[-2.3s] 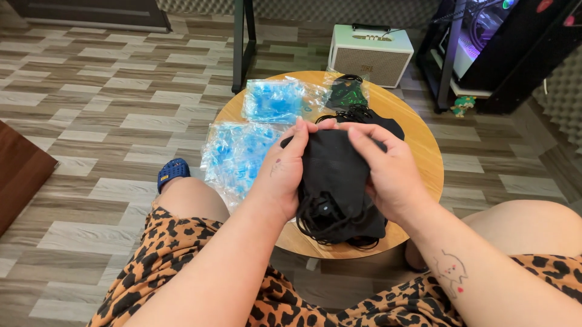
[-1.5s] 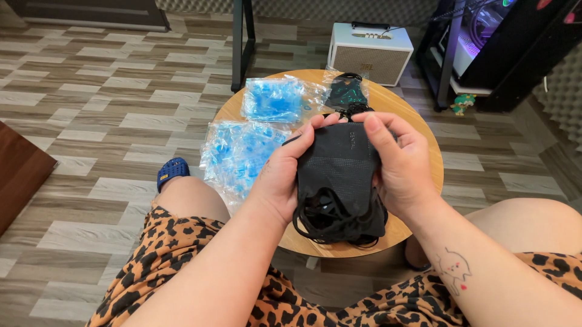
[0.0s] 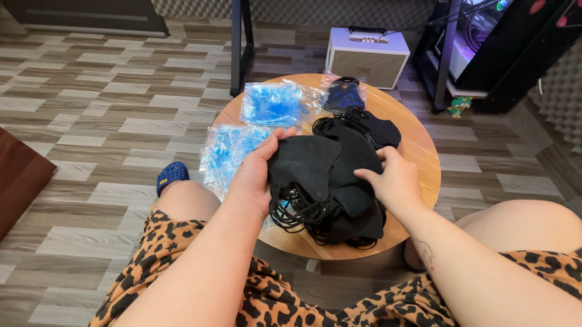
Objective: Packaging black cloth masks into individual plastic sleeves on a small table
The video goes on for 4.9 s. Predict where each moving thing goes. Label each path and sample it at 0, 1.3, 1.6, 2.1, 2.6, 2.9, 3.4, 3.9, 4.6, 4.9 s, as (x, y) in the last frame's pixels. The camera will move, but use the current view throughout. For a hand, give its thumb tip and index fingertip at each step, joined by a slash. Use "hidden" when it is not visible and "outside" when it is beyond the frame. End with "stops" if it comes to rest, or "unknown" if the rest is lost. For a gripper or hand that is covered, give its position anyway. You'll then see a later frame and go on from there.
stack of black cloth masks: (300, 174) (309, 188) (308, 186) (314, 187) (322, 181) (325, 179) (304, 175) (293, 174) (312, 191) (314, 188)
black cloth mask: (355, 177) (327, 180) (322, 180) (323, 180) hidden hidden hidden hidden hidden hidden
black cloth mask: hidden hidden hidden hidden hidden hidden (355, 179) (363, 134) (324, 180) (325, 176)
left hand: (278, 136)/(286, 129) (264, 128)/(307, 138) (245, 126)/(311, 135) (295, 129)/(311, 141) (296, 126)/(313, 138) (310, 133)/(317, 133) (289, 141)/(293, 128) (273, 144)/(278, 128) (269, 127)/(318, 134) (258, 118)/(321, 133)
right hand: (360, 173)/(376, 158) (327, 154)/(331, 147) (332, 150)/(334, 145) (331, 149)/(338, 146) (342, 139)/(339, 139) (339, 143)/(337, 141) (358, 173)/(378, 169) (380, 139)/(391, 127) (319, 156)/(325, 155) (322, 151)/(330, 152)

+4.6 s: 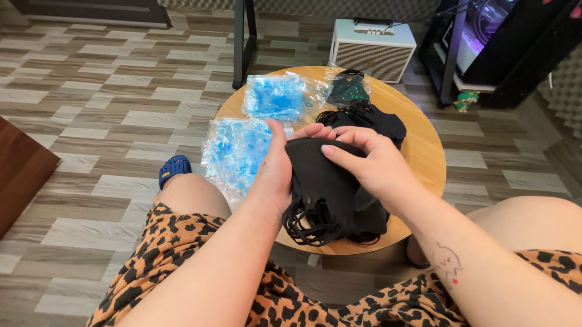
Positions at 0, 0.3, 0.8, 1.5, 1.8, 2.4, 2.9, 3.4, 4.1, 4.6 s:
stack of black cloth masks: (315, 186) (317, 183) (332, 175) (333, 197) (334, 186) (351, 193) (351, 189) (352, 182) (349, 186) (288, 231)
left hand: (271, 120)/(322, 128) (260, 110)/(325, 126) (317, 126)/(324, 119) (336, 147)/(332, 150) (330, 150)/(322, 158) (256, 168)/(242, 162) (242, 181)/(232, 175) (280, 207)/(270, 187) (274, 201)/(269, 193) (260, 151)/(260, 160)
right hand: (323, 150)/(329, 149) (326, 144)/(334, 146) (335, 138)/(354, 128) (329, 185)/(324, 179) (335, 172)/(331, 175) (345, 181)/(345, 174) (346, 178)/(345, 169) (350, 172)/(350, 165) (346, 177)/(346, 170) (282, 231)/(276, 211)

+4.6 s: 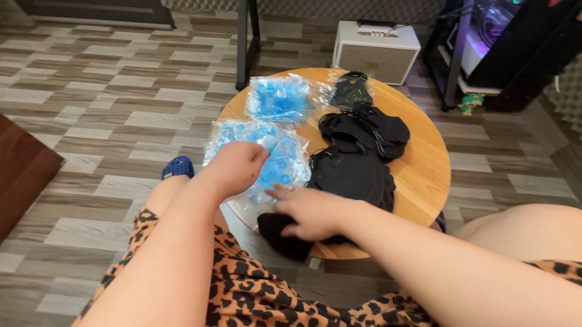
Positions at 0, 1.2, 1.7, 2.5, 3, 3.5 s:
stack of black cloth masks: (289, 234) (301, 237) (372, 131) (353, 195) (350, 199) (345, 195)
clear plastic sleeve: (259, 168) (204, 68) (276, 100) (311, 164) (309, 179) (298, 179)
left hand: (261, 154)/(261, 162) (166, 52)/(188, 61) (258, 79)/(277, 86) (327, 149)/(314, 121) (312, 168)/(309, 166) (297, 158)/(303, 155)
right hand: (283, 234)/(277, 213) (287, 232)/(281, 205) (382, 117)/(360, 120) (347, 192)/(346, 183) (344, 195)/(342, 192) (339, 188)/(343, 185)

